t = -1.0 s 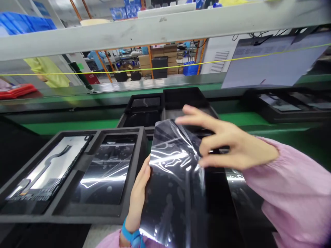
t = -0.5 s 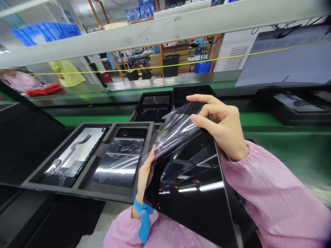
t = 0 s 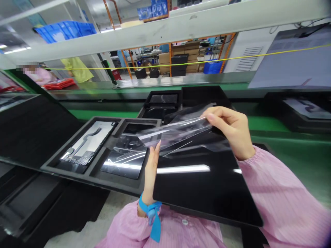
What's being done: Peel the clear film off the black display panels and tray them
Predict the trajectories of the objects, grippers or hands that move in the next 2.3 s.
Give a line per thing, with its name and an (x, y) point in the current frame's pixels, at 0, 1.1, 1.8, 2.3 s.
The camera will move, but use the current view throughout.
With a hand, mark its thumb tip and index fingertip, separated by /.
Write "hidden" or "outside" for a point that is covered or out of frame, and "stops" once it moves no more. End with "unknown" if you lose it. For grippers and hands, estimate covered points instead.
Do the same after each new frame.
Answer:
black display panel with clear film: (203, 169) (191, 169) (187, 166) (187, 171)
left hand: (155, 145)/(162, 139) (160, 151)/(165, 142) (162, 152)/(165, 146) (158, 155)/(160, 140)
right hand: (208, 115)/(211, 126) (198, 116)/(203, 124) (198, 117)/(202, 127) (206, 150)/(207, 156)

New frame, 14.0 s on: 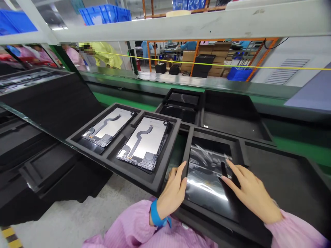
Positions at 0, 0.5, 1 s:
black display panel with clear film: (212, 176) (198, 165) (86, 127)
black foam two-slot tray: (248, 185) (230, 160) (121, 142)
left hand: (185, 179)/(185, 161) (170, 180)/(170, 155) (39, 121)/(44, 120)

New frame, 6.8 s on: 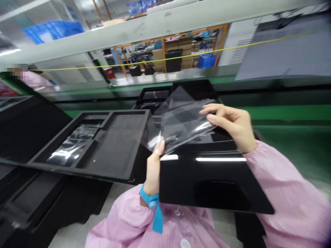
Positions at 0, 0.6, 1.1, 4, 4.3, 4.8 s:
black display panel with clear film: (209, 162) (197, 162) (115, 129) (116, 144) stops
black display panel with clear film: hidden hidden (185, 166) (185, 168) (181, 168) (188, 158)
left hand: (164, 139)/(162, 130) (151, 138)/(149, 125) (93, 126)/(89, 113) (138, 169)/(137, 143) (136, 169)/(133, 147) (144, 143)/(144, 127)
right hand: (209, 116)/(220, 128) (192, 117)/(196, 122) (189, 136)/(188, 132) (174, 183)/(159, 180) (180, 192)/(160, 186) (185, 129)/(193, 137)

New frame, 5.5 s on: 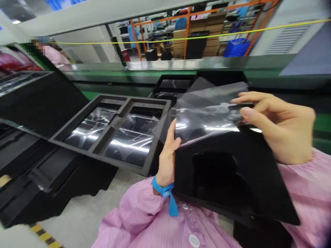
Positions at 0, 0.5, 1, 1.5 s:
black display panel with clear film: (228, 158) (223, 168) (222, 170) (214, 173)
left hand: (180, 137)/(176, 119) (174, 141)/(174, 129) (177, 141)/(179, 128) (185, 147)/(191, 136)
right hand: (243, 110)/(249, 124) (236, 114)/(249, 130) (235, 116)/(247, 131) (235, 119)/(248, 134)

